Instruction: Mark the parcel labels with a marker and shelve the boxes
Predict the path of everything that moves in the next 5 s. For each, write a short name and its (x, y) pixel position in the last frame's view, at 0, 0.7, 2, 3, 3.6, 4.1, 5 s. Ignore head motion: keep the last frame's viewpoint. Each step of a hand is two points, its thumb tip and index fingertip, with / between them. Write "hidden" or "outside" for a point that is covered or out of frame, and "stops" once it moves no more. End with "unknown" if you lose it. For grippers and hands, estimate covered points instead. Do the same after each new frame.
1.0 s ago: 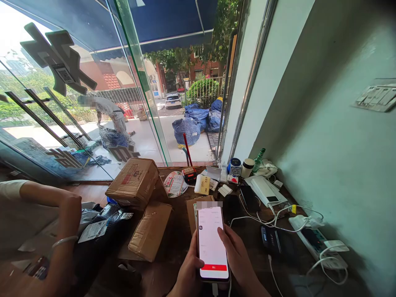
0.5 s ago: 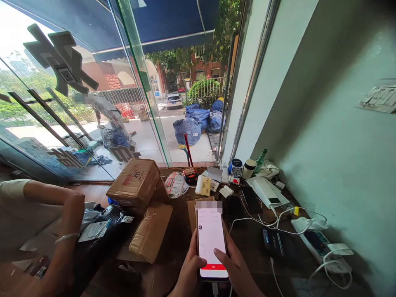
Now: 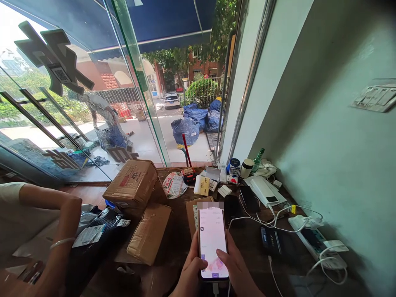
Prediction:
left hand: (202, 267)/(202, 227) (204, 265)/(202, 227) (196, 242)/(200, 224) (201, 245)/(207, 226) (195, 243)/(201, 226) stops
right hand: (219, 245)/(213, 224) (219, 255)/(213, 226) (218, 261)/(214, 226) (218, 242)/(217, 204) (219, 237)/(209, 225) (213, 267)/(212, 221) (227, 238)/(216, 220)

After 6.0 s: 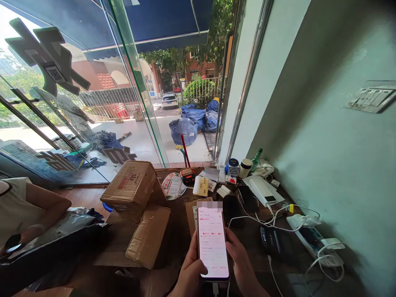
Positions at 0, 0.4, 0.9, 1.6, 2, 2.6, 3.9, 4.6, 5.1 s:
left hand: (203, 274)/(203, 225) (200, 274)/(200, 224) (199, 261)/(201, 225) (199, 251)/(201, 224) (201, 257)/(203, 225) (198, 250)/(200, 223) (197, 252)/(200, 222) stops
right hand: (224, 239)/(211, 228) (228, 241)/(220, 212) (217, 244)/(211, 220) (217, 238)/(209, 220) (220, 211)/(210, 214) (214, 237)/(209, 219) (217, 238)/(213, 214) (218, 236)/(214, 218) (212, 247)/(208, 223)

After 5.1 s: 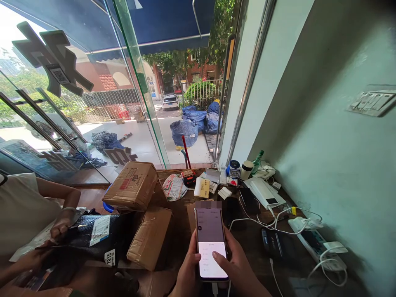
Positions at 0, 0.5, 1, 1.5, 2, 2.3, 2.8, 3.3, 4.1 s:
left hand: (199, 256)/(201, 227) (199, 257)/(201, 229) (201, 264)/(201, 228) (203, 269)/(203, 230) (206, 266)/(198, 230) (198, 252)/(198, 228) (199, 250)/(199, 228) (202, 263)/(197, 229) (197, 245)/(199, 228)
right hand: (215, 249)/(210, 225) (217, 231)/(208, 224) (216, 249)/(210, 227) (220, 244)/(213, 224) (215, 257)/(214, 226) (216, 255)/(212, 226) (218, 248)/(212, 222) (213, 255)/(208, 229) (217, 243)/(207, 227)

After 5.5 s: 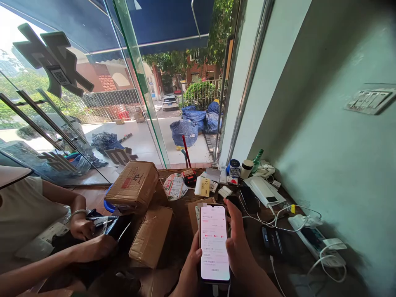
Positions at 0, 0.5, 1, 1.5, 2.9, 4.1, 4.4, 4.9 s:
left hand: (199, 248)/(205, 226) (196, 245)/(201, 227) (195, 241)/(198, 227) (195, 240)/(200, 226) (199, 268)/(202, 225) stops
right hand: (230, 239)/(227, 202) (219, 244)/(213, 222) (217, 245)/(210, 225) (218, 237)/(209, 223) unknown

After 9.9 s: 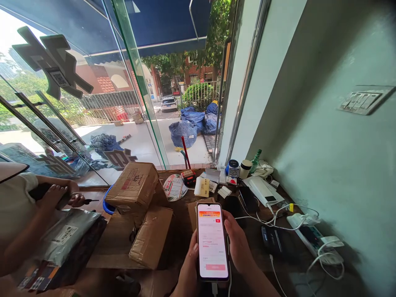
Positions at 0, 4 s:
smartphone with white charging cable: (212, 242) (243, 216)
left hand: (195, 241)/(202, 226) (159, 261)/(139, 241)
right hand: (224, 218)/(213, 210) (246, 218)/(246, 222)

